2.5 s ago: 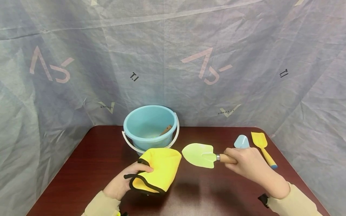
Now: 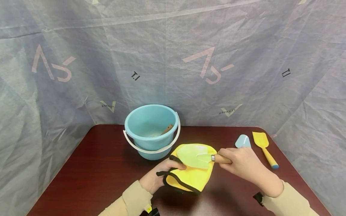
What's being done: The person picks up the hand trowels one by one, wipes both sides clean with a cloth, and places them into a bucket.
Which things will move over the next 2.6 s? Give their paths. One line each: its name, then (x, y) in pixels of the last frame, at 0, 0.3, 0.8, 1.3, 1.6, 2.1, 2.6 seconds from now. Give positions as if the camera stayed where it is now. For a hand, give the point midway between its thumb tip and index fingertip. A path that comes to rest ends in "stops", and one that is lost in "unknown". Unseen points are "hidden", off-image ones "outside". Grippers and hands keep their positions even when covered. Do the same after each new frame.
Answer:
yellow cloth with black trim: (190, 172) (187, 171) (180, 169) (173, 167) (168, 167) (163, 166) (156, 164)
left hand: (191, 164) (189, 164) (183, 165) (175, 165) (170, 165) (163, 165) (154, 164)
right hand: (223, 160) (224, 160) (226, 161) (228, 162) (228, 162) (229, 162) (230, 163)

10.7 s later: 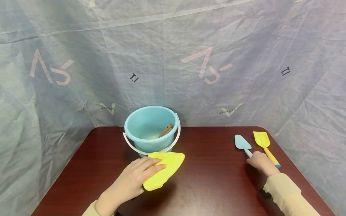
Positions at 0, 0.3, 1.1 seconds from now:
yellow cloth with black trim: (162, 169) (162, 167) (160, 160)
light blue trowel with pale handle: (247, 151) (247, 151) (240, 141)
left hand: (160, 171) (160, 170) (159, 164)
right hand: (252, 162) (256, 161) (254, 152)

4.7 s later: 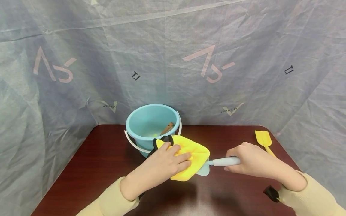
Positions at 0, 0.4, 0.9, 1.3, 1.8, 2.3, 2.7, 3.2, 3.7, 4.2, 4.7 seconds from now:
yellow cloth with black trim: hidden (175, 155) (167, 156) (159, 158) (153, 147) (172, 145) (184, 147) (190, 152) (191, 156) (188, 158) (182, 157)
light blue trowel with pale handle: hidden (214, 164) (216, 164) (218, 162) (218, 162) (215, 161) (213, 159) (213, 157) (213, 159) (210, 162) (211, 163)

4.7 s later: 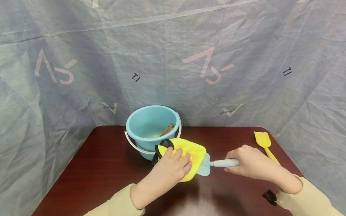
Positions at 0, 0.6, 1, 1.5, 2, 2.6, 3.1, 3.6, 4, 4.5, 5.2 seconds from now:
yellow cloth with black trim: (183, 157) (175, 157) (163, 159) (153, 157) (156, 149) (177, 148) (187, 151) (193, 155) (193, 156) (189, 157) (177, 155)
light blue trowel with pale handle: (211, 163) (215, 165) (216, 162) (219, 160) (218, 160) (214, 160) (211, 160) (215, 160) (214, 161) (211, 162) (215, 162)
left hand: (185, 162) (176, 162) (165, 162) (154, 162) (159, 153) (180, 151) (192, 153) (198, 159) (197, 160) (192, 161) (181, 159)
right hand: (228, 169) (232, 170) (234, 169) (236, 168) (235, 168) (231, 167) (228, 167) (226, 167) (227, 167) (227, 168) (232, 168)

